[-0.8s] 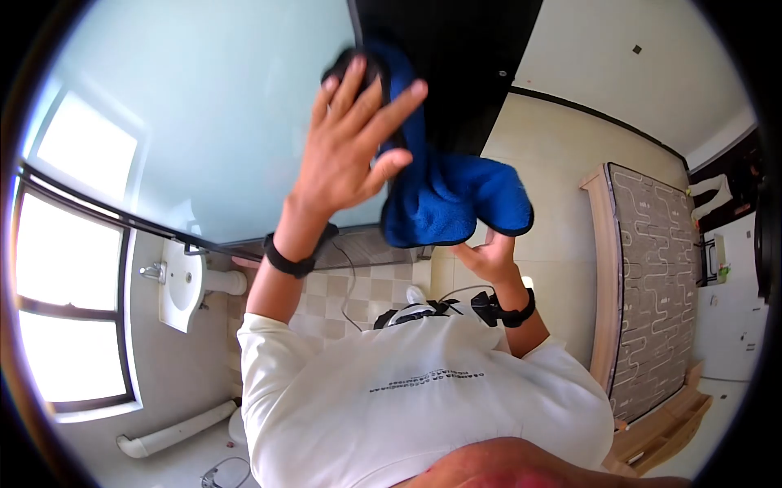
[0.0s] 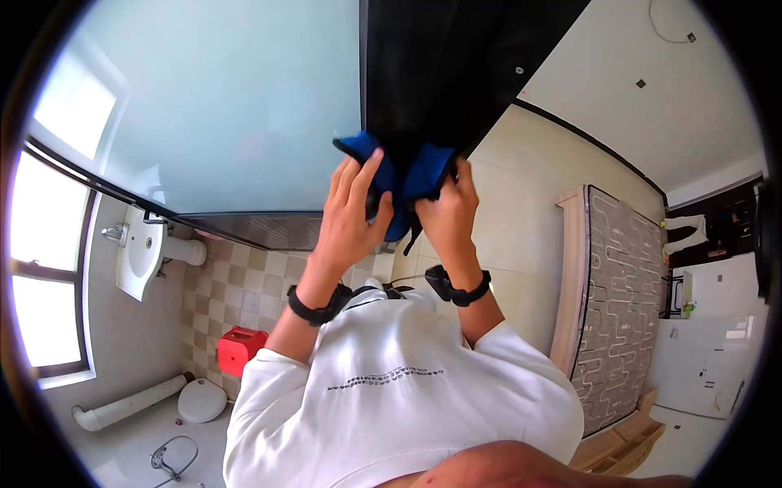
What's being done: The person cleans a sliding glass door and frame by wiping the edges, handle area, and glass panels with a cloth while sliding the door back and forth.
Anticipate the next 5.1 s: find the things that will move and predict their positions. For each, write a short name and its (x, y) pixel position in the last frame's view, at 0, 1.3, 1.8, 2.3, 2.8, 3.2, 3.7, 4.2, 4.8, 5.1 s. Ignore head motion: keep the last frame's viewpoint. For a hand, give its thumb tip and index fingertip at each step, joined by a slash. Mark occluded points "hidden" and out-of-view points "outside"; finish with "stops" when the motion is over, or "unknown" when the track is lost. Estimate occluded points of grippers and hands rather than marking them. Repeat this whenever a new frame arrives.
blue cleaning cloth: (406, 173) (411, 155) (371, 232) (356, 221) (307, 220) (325, 222) (259, 225) (276, 233) (243, 249) (273, 241)
black-framed frosted glass door: (238, 122) (238, 122) (238, 122) (238, 122) (194, 216) (202, 217) (192, 221) (173, 245) (151, 272) (155, 266)
left hand: (382, 191)/(376, 150) (348, 185)/(349, 169) (345, 212)/(363, 211) (226, 224)/(235, 218) (160, 209)/(158, 211) (168, 203)/(163, 211) (172, 219)/(167, 225) (174, 244)/(169, 249) (154, 262)/(155, 262) (160, 257)/(161, 258)
right hand: (425, 194)/(430, 164) (439, 131)/(462, 107) (367, 243)/(366, 215) (349, 224)/(357, 205) (306, 235)/(309, 219) (316, 231)/(317, 221) (274, 236)/(270, 224) (272, 243)/(273, 231) (254, 255)/(257, 242) (264, 245)/(274, 235)

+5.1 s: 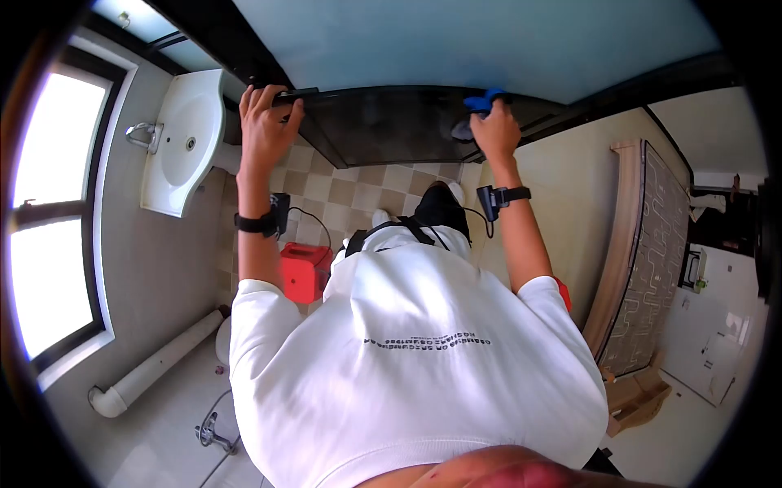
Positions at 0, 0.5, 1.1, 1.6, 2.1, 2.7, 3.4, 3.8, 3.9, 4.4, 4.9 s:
blue cleaning cloth: (481, 107) (320, 142) (528, 126) (541, 120) (464, 122) (404, 138) (403, 126) (313, 146) (311, 147) (426, 126) (290, 164)
black-framed frosted glass door: (422, 63) (431, 75) (450, 88) (439, 82) (408, 94) (408, 90) (412, 72) (415, 68) (413, 68) (398, 73) (413, 64)
left hand: (304, 99)/(298, 104) (304, 124)/(297, 128) (316, 129)/(304, 136) (319, 134)/(307, 141) (313, 147)/(306, 153) (244, 103)/(256, 92) (250, 103)/(260, 90) (243, 108)/(262, 97) (244, 109)/(258, 97) (224, 105)/(243, 85) (237, 105)/(256, 98)
right hand: (468, 110)/(481, 102) (333, 148)/(333, 128) (527, 127)/(536, 116) (549, 117)/(562, 110) (444, 122)/(461, 109) (399, 142)/(408, 119) (394, 134)/(410, 116) (314, 161)/(325, 142) (316, 161)/(326, 143) (414, 122)/(430, 106) (290, 181)/(288, 151)

